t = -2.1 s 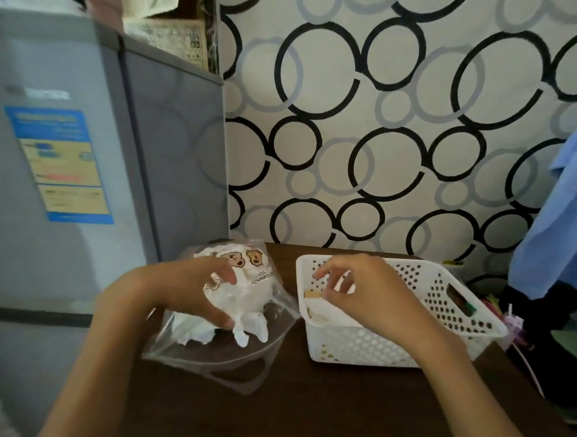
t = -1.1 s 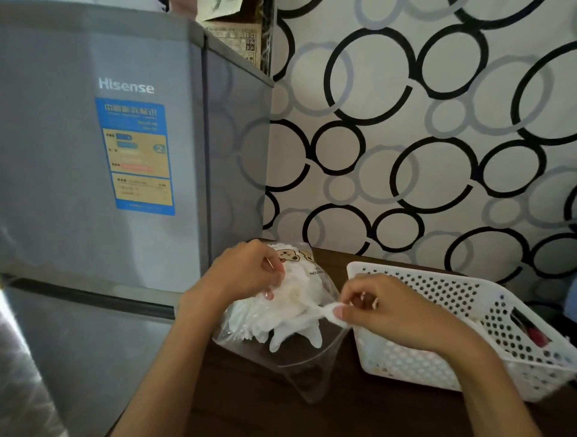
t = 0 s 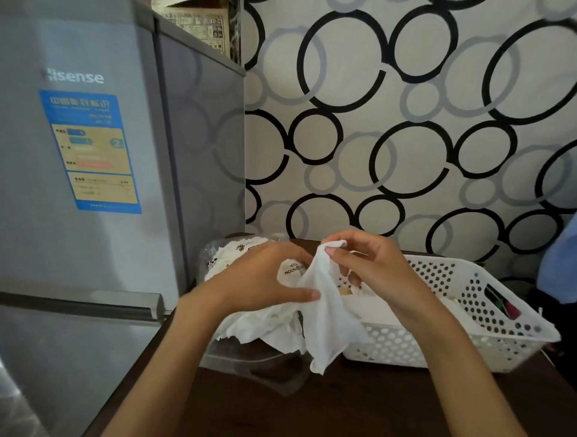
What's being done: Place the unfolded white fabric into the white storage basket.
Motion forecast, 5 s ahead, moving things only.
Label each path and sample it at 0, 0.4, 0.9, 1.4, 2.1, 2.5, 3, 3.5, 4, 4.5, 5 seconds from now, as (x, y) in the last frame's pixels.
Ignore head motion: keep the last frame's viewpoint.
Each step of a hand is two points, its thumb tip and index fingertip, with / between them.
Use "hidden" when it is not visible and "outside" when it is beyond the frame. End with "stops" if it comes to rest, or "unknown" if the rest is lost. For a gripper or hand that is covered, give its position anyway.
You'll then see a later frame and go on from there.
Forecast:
white fabric piece: (328, 311) (321, 275) (334, 299) (392, 275) (503, 242) (439, 214) (403, 288) (418, 301) (420, 307) (414, 307) (415, 309)
left hand: (322, 293)/(321, 265) (311, 243)/(311, 249) (338, 288)/(336, 208) (370, 265)/(353, 278) (455, 223)/(447, 230) (366, 175)/(384, 186) (385, 260)/(378, 261) (408, 262)/(404, 256) (366, 325)/(367, 311) (372, 327)/(385, 293) (259, 327)/(260, 290)
right hand: (326, 247)/(317, 244) (334, 262)/(332, 263) (341, 238)/(334, 238) (424, 243)/(410, 244) (481, 163)/(468, 167) (447, 162)/(435, 170) (426, 278)/(422, 272) (469, 303)/(457, 294) (461, 329)/(438, 297) (421, 338)/(397, 297) (363, 285)/(352, 272)

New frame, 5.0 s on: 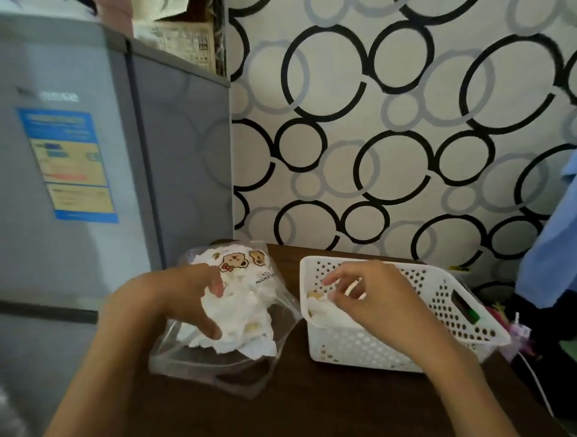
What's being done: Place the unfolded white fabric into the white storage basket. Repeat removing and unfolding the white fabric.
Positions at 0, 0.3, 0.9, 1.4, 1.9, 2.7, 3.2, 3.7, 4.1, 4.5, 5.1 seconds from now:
white fabric piece: hidden (236, 331) (225, 317) (236, 340) (238, 324) (246, 313) (264, 290) (285, 286) (325, 269) (400, 236) (354, 203)
left hand: (225, 333)/(228, 297) (212, 292)/(213, 291) (252, 337)/(258, 282) (242, 323)/(251, 304) (260, 332)/(250, 297) (250, 329)/(268, 272) (280, 284)/(275, 271) (293, 257)/(297, 284) (309, 249)/(292, 249) (366, 216)/(361, 232) (289, 156)/(304, 166)
right hand: (321, 292)/(311, 280) (257, 335)/(255, 324) (259, 311)/(256, 313) (258, 362)/(254, 327) (261, 318)/(260, 308) (287, 277)/(283, 276) (279, 265)/(285, 267) (320, 235)/(321, 234) (361, 233)/(351, 229) (419, 172)/(412, 176) (381, 164)/(377, 169)

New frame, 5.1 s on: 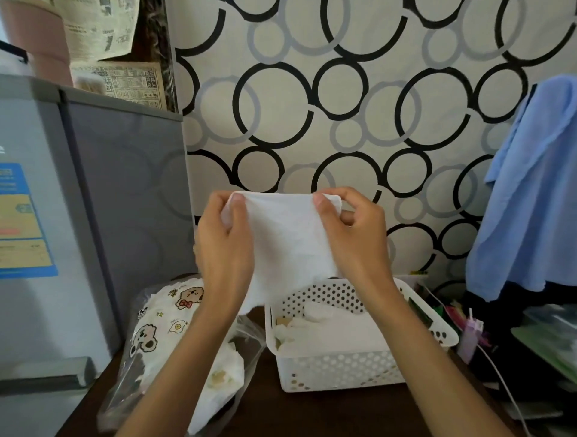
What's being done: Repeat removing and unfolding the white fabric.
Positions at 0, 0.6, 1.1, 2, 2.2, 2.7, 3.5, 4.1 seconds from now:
white fabric piece: (284, 243) (338, 324) (347, 330) (331, 336) (312, 344) stops
white fabric piece: hidden hidden hidden hidden hidden (213, 381) (222, 361) (236, 352)
clear plastic bag with bear print: (180, 347) (180, 347) (180, 347) (180, 347) (180, 347) (175, 354) (181, 362) (176, 365)
left hand: (233, 194)/(249, 201) (323, 289)/(319, 284) (336, 301)/(337, 299) (326, 342)/(325, 312) (236, 339)/(238, 301) (172, 364)/(163, 382) (211, 352)/(216, 324) (242, 360)/(234, 306)
right hand: (319, 195)/(316, 200) (375, 321)/(370, 300) (386, 302)/(382, 277) (352, 353)/(338, 315) (326, 317)/(317, 292) (236, 363)/(233, 353) (235, 332)/(234, 333) (251, 326)/(239, 332)

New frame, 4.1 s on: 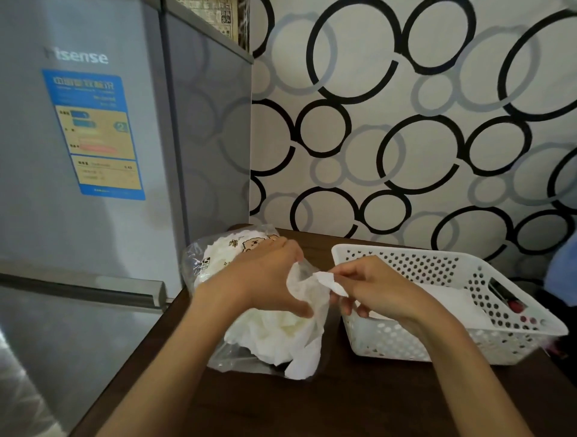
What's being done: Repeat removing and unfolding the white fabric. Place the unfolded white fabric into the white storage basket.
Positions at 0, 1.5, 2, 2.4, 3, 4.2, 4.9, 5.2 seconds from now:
white fabric piece: (311, 302) (330, 282) (325, 285) (318, 249) (325, 253) (433, 279) (439, 273) (460, 259)
clear plastic bag with bear print: (254, 302) (255, 300) (263, 292) stops
left hand: (318, 310)/(308, 257) (290, 293)/(289, 237) (328, 254)/(327, 236) (297, 207)/(299, 214) (310, 200)/(317, 206) (432, 267)/(422, 250) (381, 235)/(381, 251) (389, 228)/(407, 234)
right hand: (329, 279)/(315, 283) (356, 251)/(345, 249) (339, 242)/(334, 229) (332, 234)/(330, 237) (342, 319)/(350, 327) (445, 251)/(438, 240) (497, 223)/(488, 229) (525, 217)/(511, 213)

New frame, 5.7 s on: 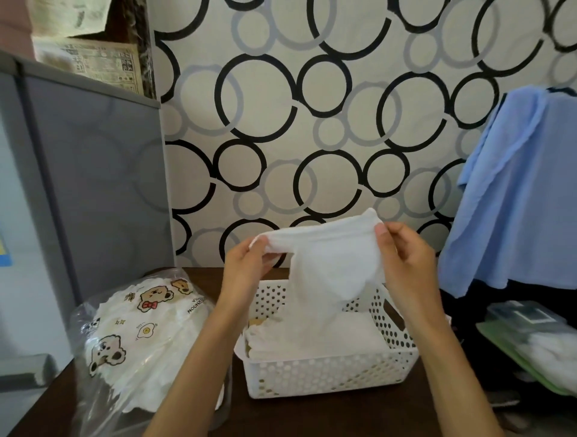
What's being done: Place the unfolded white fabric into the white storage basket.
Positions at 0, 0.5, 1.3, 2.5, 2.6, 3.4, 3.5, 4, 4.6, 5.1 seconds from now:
white fabric piece: (329, 266) (299, 307) (322, 333) (348, 332) stops
white fabric piece: hidden hidden hidden hidden hidden (184, 374) (198, 360) (211, 328) (202, 305) (204, 272)
clear plastic bag with bear print: (144, 344) (144, 344) (144, 344) (158, 355) (157, 353) (143, 354) (146, 353) (151, 349) stops
left hand: (264, 235)/(277, 234) (270, 244)/(271, 260) (313, 308)/(314, 291) (189, 329)/(184, 306) (170, 367)/(162, 336) (147, 334)/(167, 334) (152, 337)/(173, 335) (200, 332)/(206, 274) (179, 273)/(180, 288) (154, 247)/(163, 255)
right hand: (379, 220)/(369, 227) (353, 267)/(346, 273) (370, 309)/(360, 296) (270, 317)/(267, 297) (222, 325)/(222, 315) (191, 346)/(195, 370) (202, 332)/(202, 358) (220, 291)/(206, 314) (217, 283)/(217, 284) (231, 275)/(225, 272)

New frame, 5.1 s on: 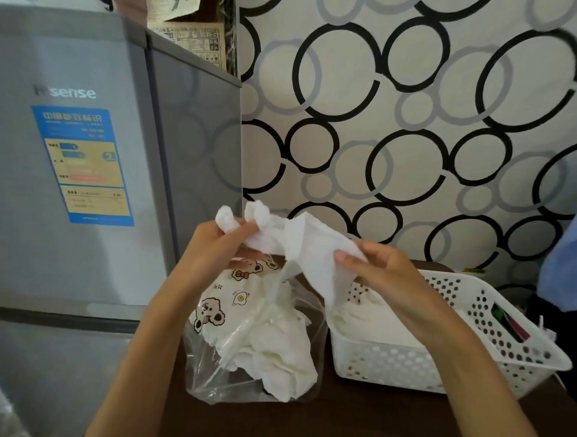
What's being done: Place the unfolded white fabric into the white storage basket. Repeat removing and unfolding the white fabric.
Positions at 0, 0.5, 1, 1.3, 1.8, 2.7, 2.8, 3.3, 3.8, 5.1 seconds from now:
white fabric piece: (305, 248) (353, 309) (400, 274) (429, 279) (463, 278) (397, 316) (397, 318) (417, 329) (386, 324) (389, 322)
left hand: (257, 218)/(264, 227) (357, 293)/(359, 238) (384, 257)/(365, 268) (403, 245)/(398, 260) (407, 242)/(415, 250) (365, 279)/(362, 279) (368, 278)/(363, 272) (406, 335)/(402, 326) (388, 294)/(394, 302) (320, 303)/(314, 286)
right hand: (333, 253)/(325, 250) (350, 288)/(342, 292) (433, 216)/(414, 227) (482, 220)/(474, 224) (542, 219)/(535, 233) (452, 282)/(462, 287) (441, 297)/(455, 289) (430, 318)/(419, 298) (423, 342)/(403, 301) (394, 306)/(378, 280)

